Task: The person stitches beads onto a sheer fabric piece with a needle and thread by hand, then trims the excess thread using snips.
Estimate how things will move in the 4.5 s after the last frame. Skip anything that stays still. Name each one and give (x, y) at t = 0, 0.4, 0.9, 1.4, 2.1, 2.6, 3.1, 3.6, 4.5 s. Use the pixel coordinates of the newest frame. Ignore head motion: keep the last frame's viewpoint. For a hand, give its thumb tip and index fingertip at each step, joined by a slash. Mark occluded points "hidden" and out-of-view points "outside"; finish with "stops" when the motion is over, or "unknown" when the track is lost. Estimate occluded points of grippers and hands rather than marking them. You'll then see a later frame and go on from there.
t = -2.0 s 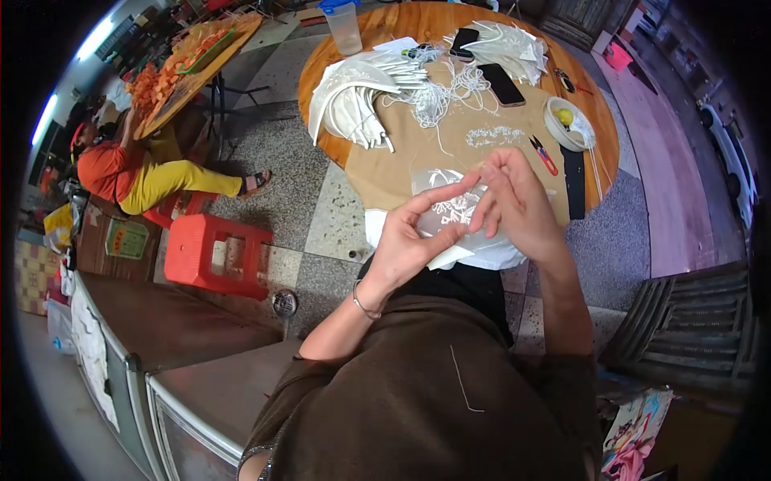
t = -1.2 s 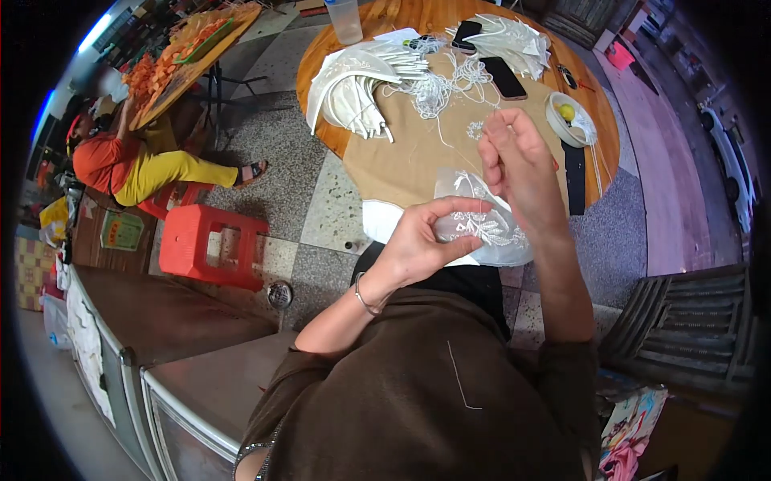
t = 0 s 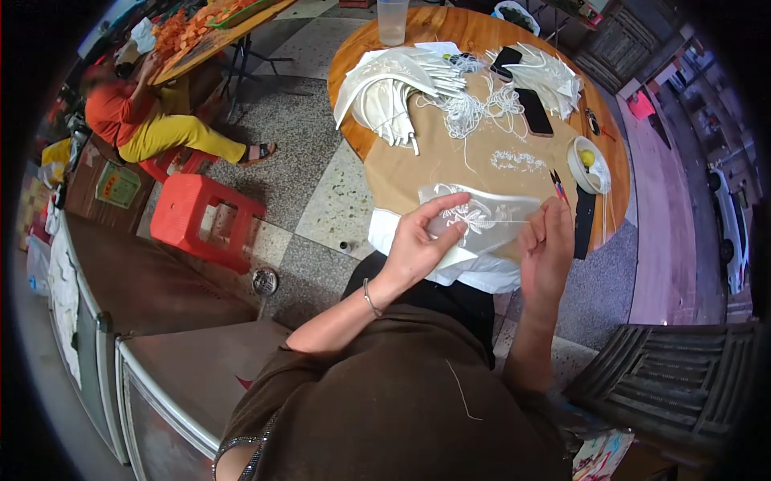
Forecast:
sheer embroidered fabric piece: (477, 219) (475, 212) (473, 214) (462, 218) (455, 227) stops
red thread snips: (560, 190) (560, 190) (560, 190) (560, 190) (560, 190) (558, 183) (481, 219) (468, 227) (486, 231)
needle with white thread: (516, 221) (503, 237) (507, 234) (508, 221) (469, 194) (455, 189) (459, 194) (459, 205) (460, 229)
left hand: (464, 226)/(467, 200) (457, 219)/(458, 190) (457, 228)/(464, 195) (451, 222)/(439, 182) (466, 200)/(467, 204) (452, 191)/(456, 194) (453, 194)/(459, 198) (456, 204)/(461, 205) (437, 245)/(449, 237)
right hand: (557, 203)/(546, 204) (541, 229)/(531, 226) (520, 242)/(519, 230) (520, 216)/(514, 208) (516, 184)/(511, 180) (556, 188)/(562, 178) (481, 222)/(489, 221) (466, 233)/(477, 232) (477, 230)/(489, 227)

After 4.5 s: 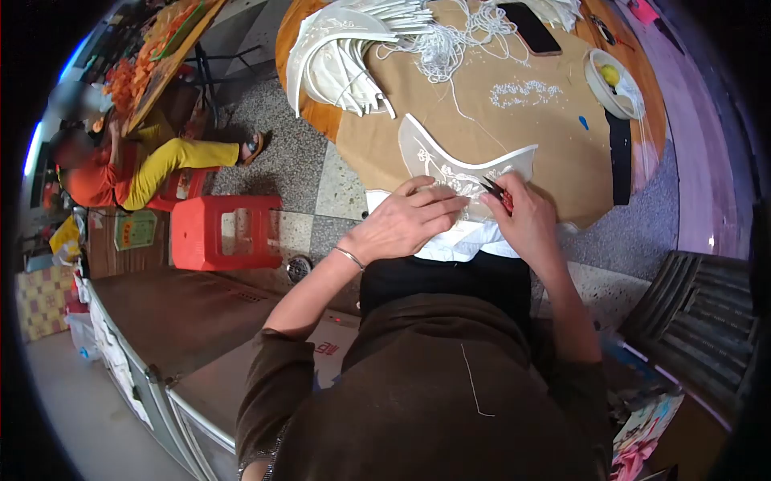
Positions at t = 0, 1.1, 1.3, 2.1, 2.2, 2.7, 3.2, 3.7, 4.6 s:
sheer embroidered fabric piece: (464, 186) (478, 165) (460, 164) stops
red thread snips: (500, 195) (531, 141) (502, 114) (477, 172) (477, 171) (504, 168) stops
left hand: (440, 228)/(453, 215) (446, 177)/(444, 166) (437, 174)/(435, 164) (437, 177)/(437, 169) (435, 177)/(437, 170) (437, 177)/(437, 171) (440, 194)/(441, 188) unknown
right hand: (487, 197)/(502, 189) (502, 141)/(522, 117) (489, 117)/(497, 105) (483, 174)/(475, 164) (481, 171)/(474, 163) (489, 171)/(493, 161) stops

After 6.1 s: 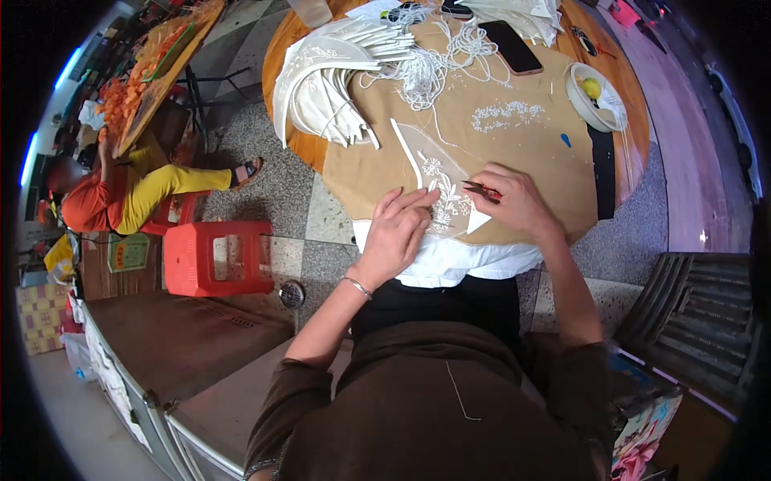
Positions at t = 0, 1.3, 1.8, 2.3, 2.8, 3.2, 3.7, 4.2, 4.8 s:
red thread snips: (484, 191) (551, 182) stops
needle with white thread: hidden (426, 308) (457, 287) (447, 308) (447, 307) (448, 312) (462, 310) (453, 321) (442, 306)
left hand: (426, 221)/(425, 220) (419, 315)/(417, 312) (408, 288)/(412, 291) (433, 302)/(443, 296) (434, 307)/(436, 286) (445, 317)/(439, 285) (444, 320)/(435, 289) (445, 316)/(437, 287) (435, 312)/(431, 285)
right hand: (475, 195)/(476, 185) (438, 310)/(433, 296) (498, 282)/(501, 280) (460, 315)/(453, 305) (456, 316)/(462, 301) (456, 313)/(458, 305) (495, 291)/(496, 285) (482, 319)/(482, 302) (623, 262)/(630, 253)

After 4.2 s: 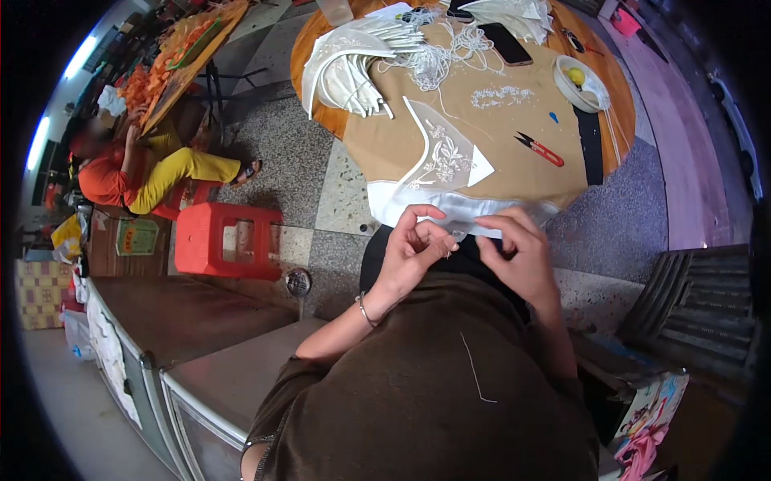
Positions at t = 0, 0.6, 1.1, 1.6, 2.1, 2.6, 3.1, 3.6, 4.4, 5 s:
sheer embroidered fabric piece: (446, 155) (446, 155) (446, 155) (446, 155) (446, 155) (446, 155) (446, 156) (460, 136) stops
red thread snips: (541, 150) (541, 150) (541, 150) (541, 150) (541, 150) (535, 149) (534, 147) (483, 143) (479, 139) (505, 130)
needle with white thread: (458, 244) (447, 244) (474, 225) hidden hidden hidden hidden hidden hidden hidden
left hand: (450, 240)/(442, 216) (441, 240)/(437, 218) (481, 234)/(481, 198) (463, 186)/(465, 171) (421, 124)/(410, 120) (429, 128)/(416, 125) (432, 128)/(423, 128) (459, 123)/(449, 102) (465, 122)/(457, 102) (457, 116)/(450, 104)
right hand: (483, 241)/(482, 220) (612, 212)/(617, 203) (492, 238)/(482, 221) (543, 161)/(538, 157) (553, 101)/(554, 100) (539, 129)/(543, 119) (540, 146)/(544, 136) (485, 137)/(491, 134) (479, 132)/(488, 133) (499, 121)/(499, 119)

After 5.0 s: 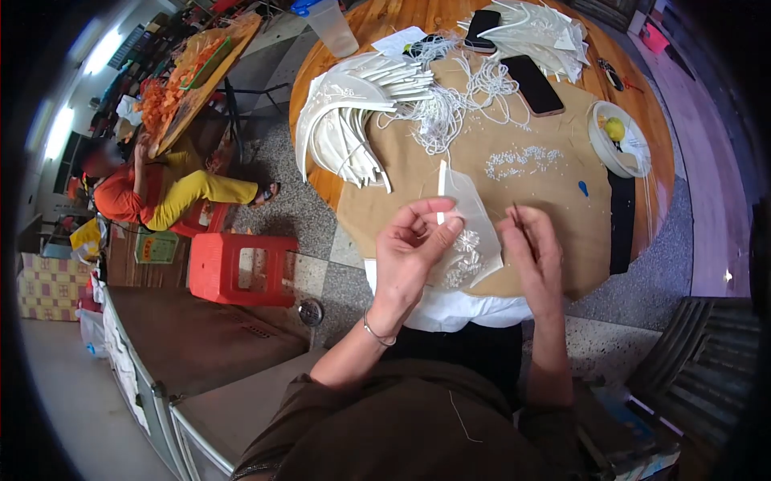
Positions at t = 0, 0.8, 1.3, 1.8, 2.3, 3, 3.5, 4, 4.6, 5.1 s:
sheer embroidered fabric piece: (466, 240) (443, 215) (439, 228) (441, 236) (442, 238) (447, 238) (449, 238) (416, 258) (436, 255) (440, 257)
red thread snips: (519, 221) (514, 206) (505, 220) (507, 232) (506, 243) (515, 236) (525, 232) (532, 221) (539, 229) (539, 229)
left hand: (453, 224)/(448, 203) (439, 235)/(421, 188) (441, 225)/(416, 208) (438, 224)/(411, 219) (447, 233)/(417, 216) (453, 238)/(428, 216) (458, 258)/(435, 216) (417, 289)/(409, 236) (418, 300)/(418, 264) (280, 284)/(259, 268)
right hand: (509, 225)/(511, 216) (487, 207)/(486, 208) (479, 221)/(478, 211) (474, 231)/(476, 220) (474, 240)/(478, 225) (485, 237)/(484, 231) (508, 222)/(512, 212) (536, 228)/(549, 211) (459, 269)/(461, 255) (583, 316)/(575, 311)

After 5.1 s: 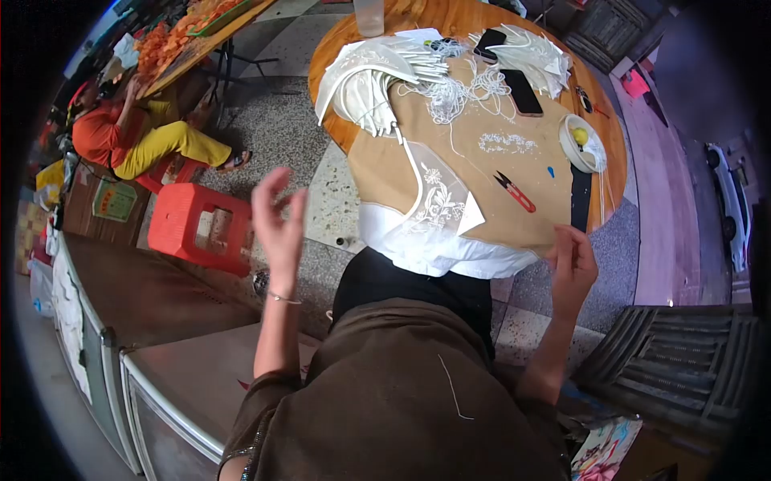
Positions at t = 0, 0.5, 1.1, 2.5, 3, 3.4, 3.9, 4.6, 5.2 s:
needle with white thread: hidden hidden hidden hidden hidden (500, 258) (497, 226) (488, 223) (464, 226)
left hand: (303, 192)/(285, 173) (189, 389)/(66, 391) (412, 284)/(398, 284) (407, 273)/(395, 277) (445, 261)/(419, 187) (477, 266)/(478, 262) (465, 243)/(472, 245) (440, 225)/(444, 229) (454, 228)/(459, 228)
right hand: (564, 234)/(556, 233) (614, 271)/(589, 274) (603, 211)/(603, 207) (552, 125)/(549, 123) (522, 154)/(520, 154) (514, 218)/(512, 216) (539, 207)/(535, 203) (537, 218)/(535, 212) (473, 222)/(470, 218)

